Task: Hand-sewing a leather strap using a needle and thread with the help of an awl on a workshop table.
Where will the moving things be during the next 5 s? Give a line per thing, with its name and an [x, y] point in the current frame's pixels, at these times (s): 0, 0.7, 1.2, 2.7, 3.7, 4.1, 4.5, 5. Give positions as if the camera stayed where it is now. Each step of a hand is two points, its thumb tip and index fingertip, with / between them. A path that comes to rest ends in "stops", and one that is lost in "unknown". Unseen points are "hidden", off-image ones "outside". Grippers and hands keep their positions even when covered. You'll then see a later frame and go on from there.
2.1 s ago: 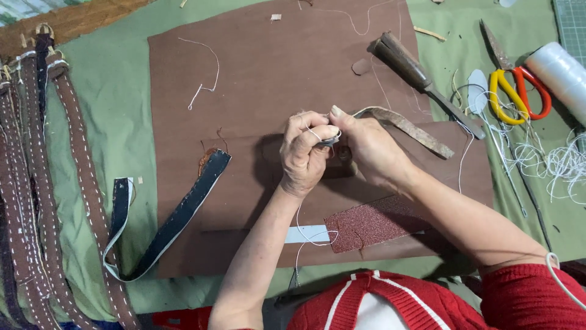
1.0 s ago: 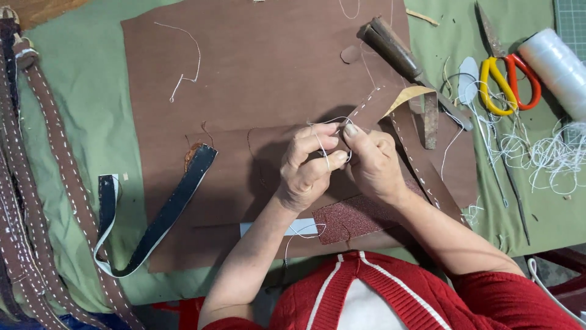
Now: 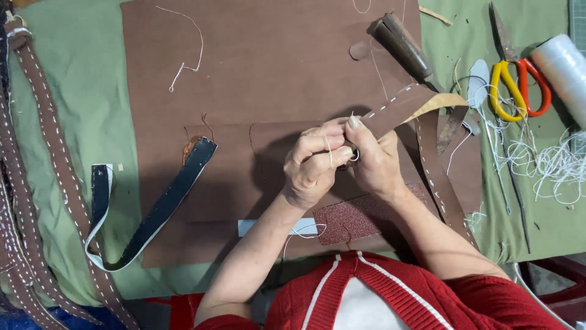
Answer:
brown leather strap with white stitching: [403, 106] [404, 110] [416, 120] [405, 105] [422, 122] [383, 112] [370, 108] [372, 109]
wooden-handled awl: [353, 158] [354, 158] [354, 162] [352, 156] [355, 157] [342, 163] [352, 144] [349, 140]
white sewing thread with needle: [330, 151] [326, 146] [331, 159] [325, 141] [338, 156] [294, 212] [292, 201] [291, 201]
left hand: [353, 146]/[357, 150] [350, 143]/[350, 148] [349, 158]/[354, 159] [360, 145]/[361, 147] [359, 158]/[365, 149] [311, 109]/[310, 104] [304, 108]/[301, 104] [309, 112]/[304, 108]
right hand: [354, 124]/[342, 135] [361, 124]/[348, 129] [360, 129]/[350, 136] [349, 123]/[333, 120] [368, 124]/[345, 137] [346, 155]/[331, 146] [345, 149]/[343, 127] [352, 144]/[347, 136]

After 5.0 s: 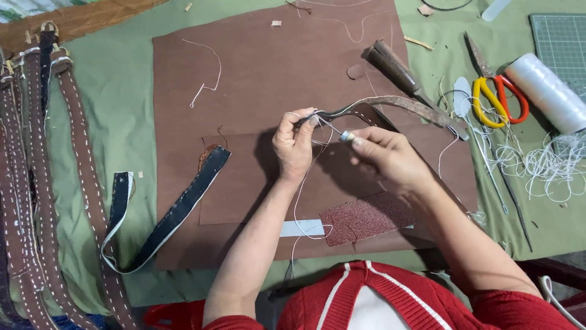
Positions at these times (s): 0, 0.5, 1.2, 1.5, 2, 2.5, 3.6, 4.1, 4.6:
brown leather strap with white stitching: [368, 112] [369, 109] [368, 105] [364, 100] [367, 101] [370, 100] stops
wooden-handled awl: [350, 138] [342, 145] [333, 139] [336, 142] [341, 142] [342, 147] [349, 141] [350, 145] [354, 150]
white sewing thread with needle: [299, 197] [296, 197] [300, 189] [295, 180] [296, 182] [295, 186] [295, 197] stops
right hand: [353, 141]/[348, 135] [341, 151]/[340, 136] [335, 138]/[336, 137] [337, 140]/[337, 146] [334, 128]/[329, 142] [346, 147]/[336, 157] [343, 145]/[344, 138] [348, 143]/[342, 148] [346, 138]/[341, 142]

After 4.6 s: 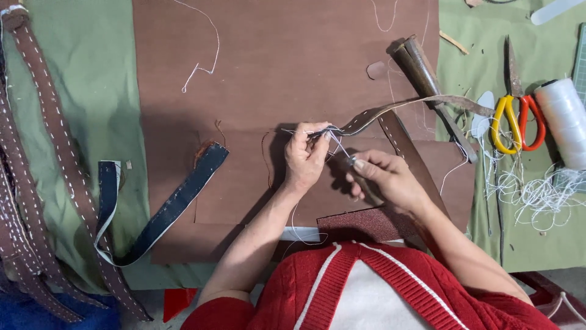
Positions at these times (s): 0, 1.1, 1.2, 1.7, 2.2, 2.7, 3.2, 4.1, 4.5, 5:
wooden-handled awl: [360, 176] [363, 176] [363, 176] [363, 175] [359, 162] [359, 161] [357, 181] [360, 185] [378, 151] [430, 143]
white sewing thread with needle: [293, 218] [292, 217] [292, 217] [292, 217] [293, 217] [293, 217] [293, 217] [292, 219] [296, 203] [299, 190]
left hand: [326, 133]/[325, 125] [326, 134]/[324, 127] [327, 135]/[325, 127] [326, 135]/[326, 127] [330, 135]/[329, 128] [330, 136]/[330, 129] [330, 136]/[330, 129] [329, 137]/[330, 130] [312, 125]/[311, 118] [309, 121]/[307, 110]
right hand: [354, 163]/[348, 163] [360, 156]/[349, 158] [357, 158]/[351, 154] [358, 154]/[343, 159] [346, 170]/[358, 154] [347, 167]/[359, 150] [351, 159]/[346, 157] [360, 161]/[339, 163] [369, 162]/[376, 149] [407, 140]/[416, 132]

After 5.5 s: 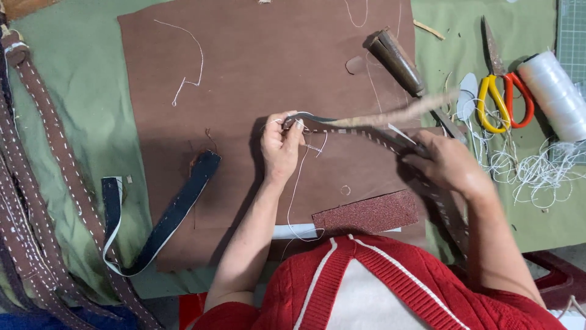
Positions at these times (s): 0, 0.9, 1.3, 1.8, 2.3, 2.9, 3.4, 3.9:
brown leather strap with white stitching: [375, 133] [402, 152] [408, 164] [412, 163] [413, 165] [358, 150] stops
wooden-handled awl: [414, 145] [359, 141] [362, 147] [365, 145] [368, 149] [376, 155] [373, 153] [371, 150]
white sewing thread with needle: [292, 197] [292, 201] [293, 180] [215, 115] [239, 121] stops
left hand: [299, 123]/[296, 114] [327, 141]/[316, 113] [298, 124]/[302, 115] [144, 117]/[122, 104] [346, 167]/[335, 152] [349, 149]/[344, 144] [349, 153]/[345, 145] [350, 156]/[347, 145]
right hand: [406, 161]/[410, 149] [347, 148]/[348, 137] [349, 154]/[350, 143] [353, 151]/[356, 144] [349, 152]/[351, 142] [364, 158]/[371, 154] [362, 157]/[368, 151] [360, 158]/[362, 149]

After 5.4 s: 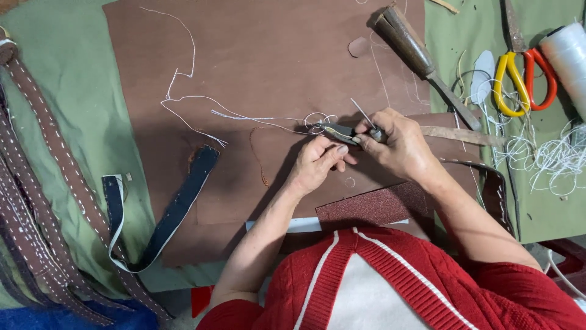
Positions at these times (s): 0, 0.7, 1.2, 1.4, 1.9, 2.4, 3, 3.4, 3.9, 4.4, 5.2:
brown leather strap with white stitching: [353, 138] [352, 144] [368, 143] [372, 143] [361, 146] [357, 146] [357, 147] [356, 150] [370, 163] [368, 167] [364, 165]
wooden-handled awl: [375, 131] [372, 137] [400, 128] [405, 136] [383, 143] [377, 143] [375, 153] [379, 140] [404, 150] [387, 143] [381, 148]
left hand: [347, 147]/[349, 154] [346, 145]/[349, 146] [339, 138]/[344, 141] [339, 139]/[344, 144] [340, 140]/[344, 139] [347, 145]/[348, 145] [351, 146]/[349, 147] [353, 151]/[352, 146] [336, 138]/[338, 130] [338, 141]/[340, 134] [340, 145]/[342, 140]
right hand: [361, 140]/[363, 130] [355, 150]/[361, 140] [379, 135]/[381, 128] [389, 140]/[390, 134] [369, 148]/[374, 150] [364, 146]/[365, 139] [366, 156]/[369, 149] [360, 155]/[367, 146] [382, 163]/[386, 158] [363, 160]/[364, 150] [364, 162]/[362, 152]

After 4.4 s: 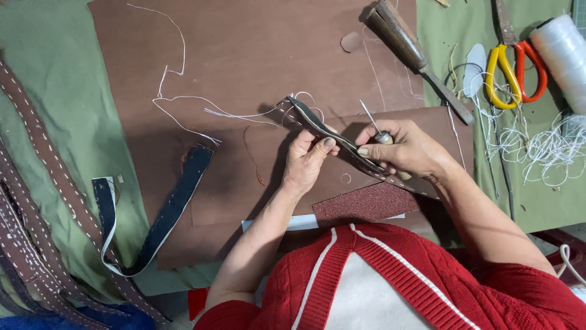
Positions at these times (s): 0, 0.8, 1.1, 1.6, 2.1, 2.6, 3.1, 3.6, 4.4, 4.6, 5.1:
brown leather strap with white stitching: [364, 162] [360, 160] [359, 161] [361, 164] [360, 167] [364, 170] [367, 176] [376, 181] [397, 140] [399, 134] [398, 134]
wooden-handled awl: [383, 137] [377, 143] [378, 144] [382, 140] [377, 144] [380, 145] [377, 149] [377, 149] [385, 100] [385, 93] [385, 95]
left hand: [333, 137]/[335, 130] [335, 141]/[337, 136] [333, 139]/[336, 135] [350, 158]/[348, 147] [352, 159]/[350, 150] [350, 151]/[349, 155] [340, 138]/[340, 132] [336, 126]/[325, 122] [341, 106]/[344, 96] [340, 100]/[342, 83] [345, 104]/[343, 79]
right hand: [359, 155]/[360, 145] [360, 157]/[357, 147] [360, 154]/[354, 148] [356, 151]/[356, 144] [352, 159]/[353, 150] [353, 158]/[357, 146] [352, 154]/[357, 156] [362, 156]/[363, 156] [373, 112]/[371, 104] [370, 105]/[368, 100] [369, 106]/[368, 101]

